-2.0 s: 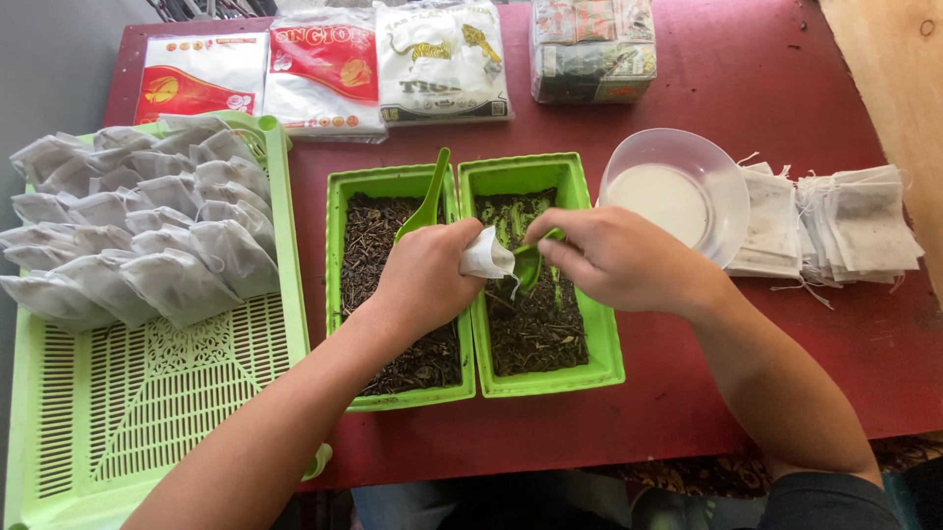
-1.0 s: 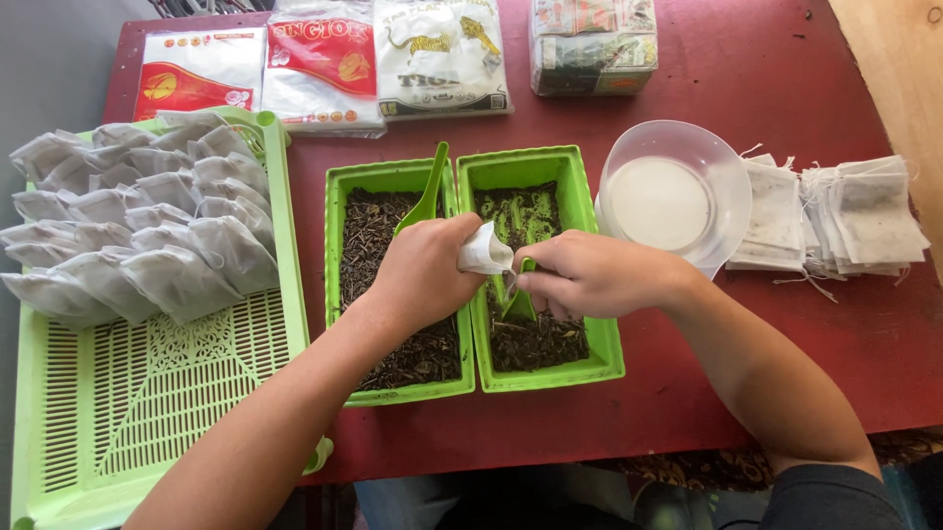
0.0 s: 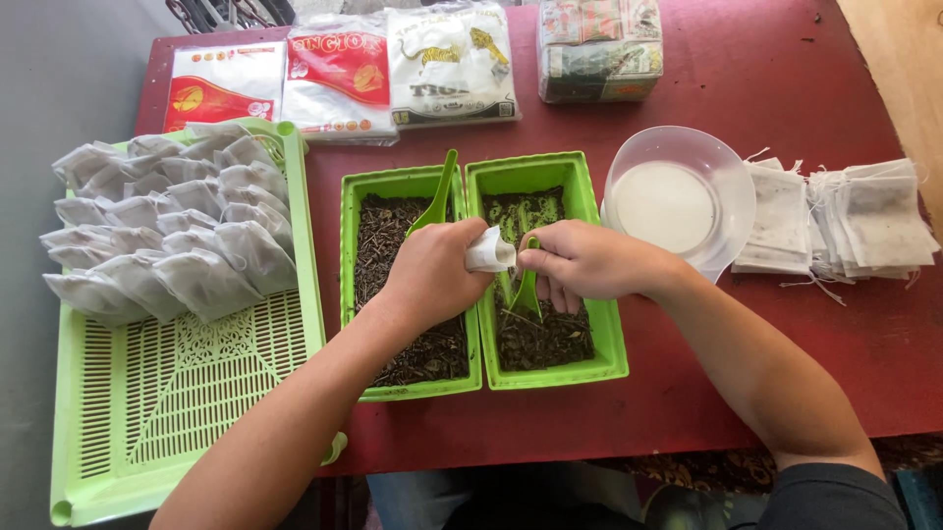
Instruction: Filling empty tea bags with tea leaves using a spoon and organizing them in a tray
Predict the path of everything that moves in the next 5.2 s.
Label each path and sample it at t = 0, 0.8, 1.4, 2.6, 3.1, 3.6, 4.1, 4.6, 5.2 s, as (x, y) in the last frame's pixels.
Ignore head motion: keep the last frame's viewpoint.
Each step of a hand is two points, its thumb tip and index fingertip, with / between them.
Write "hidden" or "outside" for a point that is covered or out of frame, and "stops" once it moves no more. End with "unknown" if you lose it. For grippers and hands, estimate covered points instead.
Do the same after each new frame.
green plastic spoon: (526, 286) (565, 207) (553, 188) (542, 209) (537, 198) (528, 204) (510, 223) (512, 222) (514, 210)
white drawstring tea bag: (491, 253) (478, 236) (482, 254) (485, 266) (489, 268) (491, 264) stops
left hand: (489, 271)/(484, 248) (507, 263)/(501, 238) (503, 273)/(502, 225) (508, 283)/(505, 256) (506, 284)/(499, 258) (519, 286)/(509, 256) (520, 287)/(513, 252) (528, 291)/(516, 247) (530, 292)/(521, 249)
right hand: (520, 257)/(541, 295) (593, 131)/(582, 166) (584, 115)/(568, 148) (562, 145)/(554, 176) (571, 140)/(555, 171) (547, 155)/(538, 187) (522, 192)/(516, 215) (526, 204)/(512, 208) (535, 205)/(523, 210)

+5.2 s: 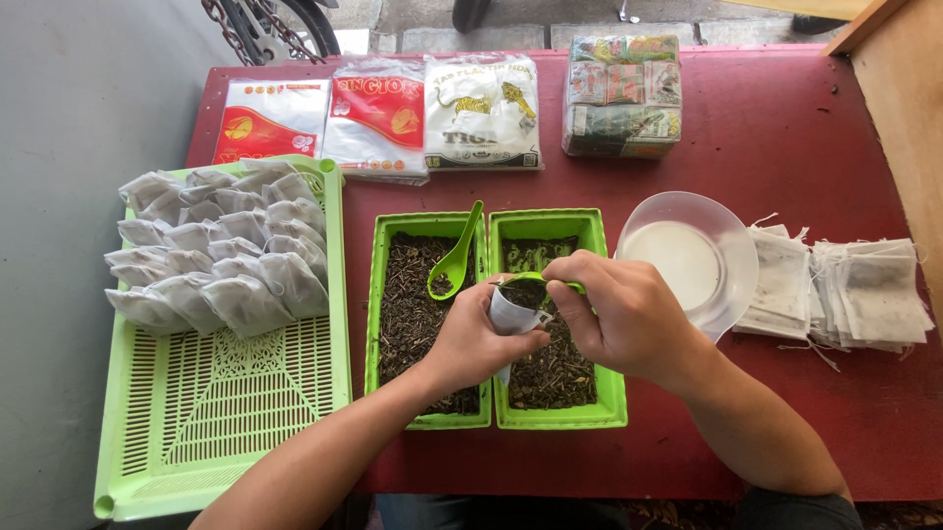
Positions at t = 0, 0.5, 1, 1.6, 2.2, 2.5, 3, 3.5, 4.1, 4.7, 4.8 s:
green plastic spoon: (536, 284) (537, 283) (525, 295) (518, 303) (522, 296) (532, 285) (518, 297) (522, 293) (584, 259) (569, 343) (563, 307)
white drawstring tea bag: (513, 312) (512, 311) (508, 311) (499, 320) (507, 318) (510, 303) (500, 303) (501, 305) (504, 299) (497, 293) (495, 292)
left hand: (543, 342)/(537, 302) (543, 342)/(534, 322) (538, 333)/(523, 270) (529, 313)/(511, 260) (533, 321)/(506, 242) (538, 327)/(501, 247) (521, 317)/(498, 274) (526, 314)/(506, 281) (525, 312)/(514, 288) (525, 304)/(508, 286) (525, 303)/(508, 285)
right hand: (555, 283)/(543, 284) (561, 285)/(546, 282) (539, 291)/(526, 284) (524, 306)/(508, 300) (532, 299)/(517, 287) (550, 290)/(533, 283) (534, 314)/(527, 302) (544, 309)/(532, 302) (600, 248)/(601, 250) (561, 318)/(550, 320) (570, 291)/(556, 284)

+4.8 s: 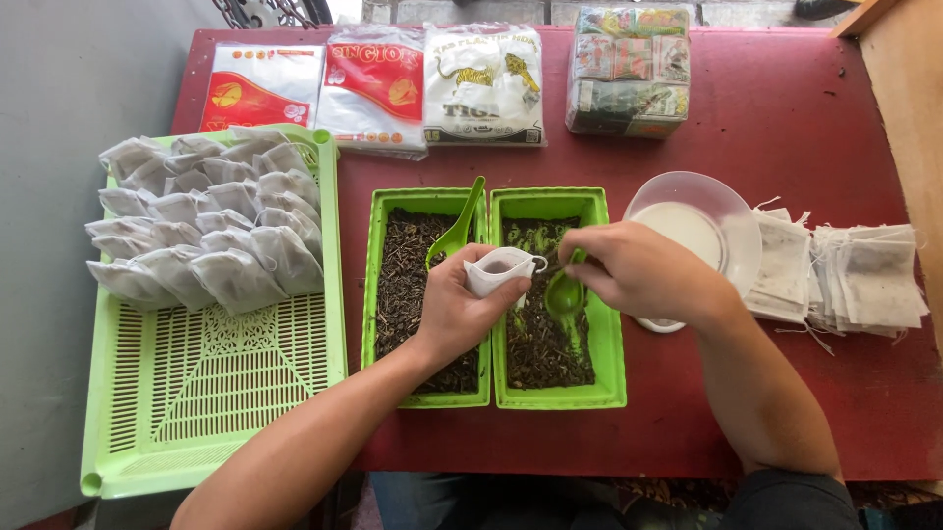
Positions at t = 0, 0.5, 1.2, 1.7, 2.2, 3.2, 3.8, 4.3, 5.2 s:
green plastic spoon: (567, 287) (544, 316) (548, 302) (534, 336) (548, 348) (564, 318) (553, 336) (543, 272) (580, 268)
left hand: (528, 282)/(511, 264) (516, 270)/(501, 260) (513, 271)/(499, 262) (505, 268)/(495, 259) (508, 269)/(497, 260) (517, 275)/(505, 268) (517, 272)/(505, 265) (506, 262)/(502, 262) (506, 262)/(502, 263)
right hand: (574, 271)/(561, 264) (551, 287)/(535, 290) (557, 277)/(540, 264) (563, 327)/(531, 325) (551, 331)/(563, 345) (553, 290)/(568, 309) (543, 311)/(557, 330) (545, 249)/(546, 262) (587, 261)/(588, 262)

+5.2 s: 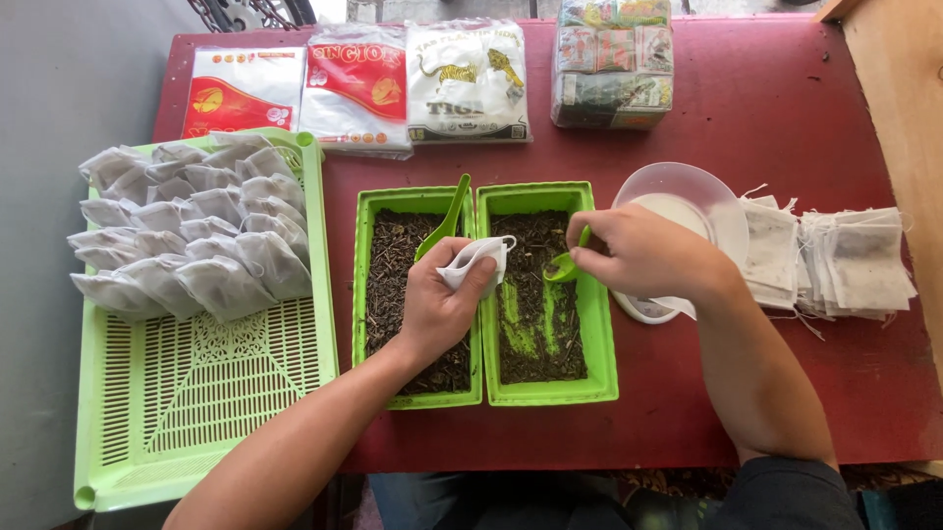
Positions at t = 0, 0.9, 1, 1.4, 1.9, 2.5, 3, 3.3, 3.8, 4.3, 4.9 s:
green plastic spoon: (567, 262) (549, 246) (561, 231) (544, 231) (533, 230) (535, 231) (548, 224) (548, 245) (535, 238) (558, 224) (561, 223)
right hand: (574, 254)/(575, 255) (554, 245)/(554, 236) (572, 240)/(573, 229) (554, 236)/(550, 239) (543, 226)/(536, 235) (543, 230)/(542, 223) (556, 218)/(557, 214) (565, 232)/(561, 237) (547, 217)/(553, 226) (574, 210)/(590, 223) (585, 207)/(600, 219)

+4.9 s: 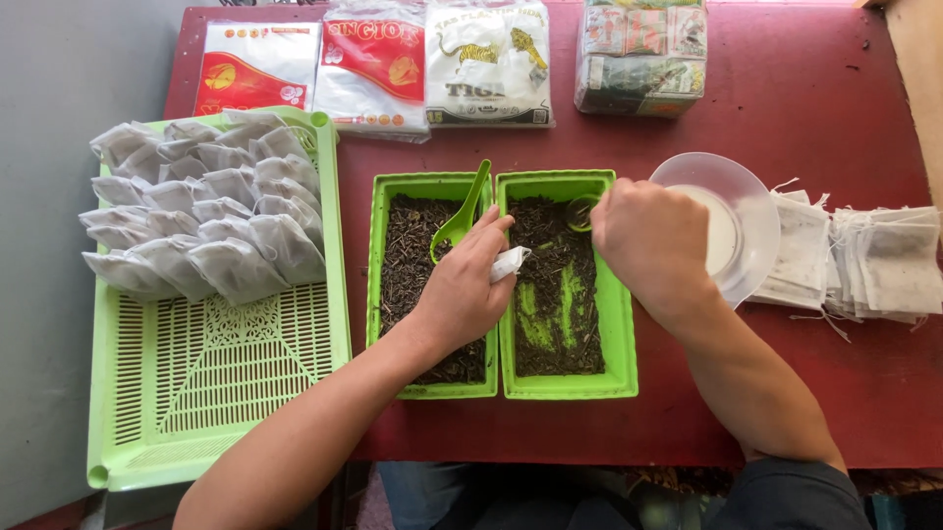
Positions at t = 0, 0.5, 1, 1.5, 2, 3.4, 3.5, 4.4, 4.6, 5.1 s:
green plastic spoon: (585, 213) (564, 215) (551, 233) (557, 236) (575, 226) (586, 211) (586, 214) (558, 268) (558, 265) (578, 229)
white drawstring tea bag: (507, 264) (508, 266) (512, 268) (521, 265) (520, 260) (494, 235) (493, 234) (492, 234) (493, 238) (485, 228)
left hand: (506, 261)/(509, 258) (508, 265)/(509, 261) (514, 267)/(511, 265) (522, 268)/(518, 264) (530, 257)/(531, 258) (500, 233)/(496, 234) (499, 232)/(495, 233) (498, 234)/(494, 235) (499, 237)/(494, 236) (492, 225)/(486, 228)
right hand: (611, 197)/(626, 210) (581, 206)/(596, 216) (566, 229)/(574, 247) (577, 227)/(583, 246) (611, 218)/(611, 234) (611, 198)/(610, 202) (608, 205)/(612, 208) (578, 274)/(572, 275) (581, 270)/(571, 270) (617, 232)/(605, 238)

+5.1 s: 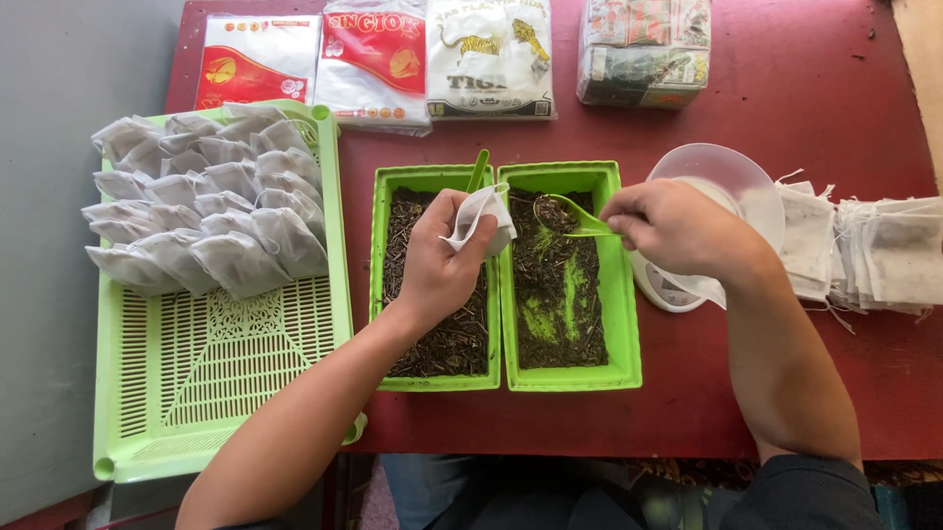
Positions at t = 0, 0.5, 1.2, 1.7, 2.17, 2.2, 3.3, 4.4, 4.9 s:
green plastic spoon: (578, 221) (579, 226) (578, 236) (588, 217) (578, 226) (578, 225) (587, 196) (572, 218) (574, 218)
white drawstring tea bag: (483, 219) (496, 230) (490, 226) (492, 245) (499, 257) (499, 257) (473, 259) (494, 279) (505, 290)
left hand: (490, 216)/(485, 219) (513, 235)/(509, 228) (515, 235)/(500, 220) (528, 268)/(508, 221) (528, 284)/(521, 244) (528, 284)/(521, 244) (490, 244)/(480, 182) (497, 277)/(507, 203) (518, 291)/(515, 213)
right hand: (616, 224)/(605, 230) (614, 215)/(605, 225) (607, 222)/(598, 235) (616, 196)/(613, 204) (595, 176)/(602, 206) (596, 173)/(602, 205) (627, 136)/(614, 171) (598, 158)/(595, 194) (605, 156)/(600, 191)

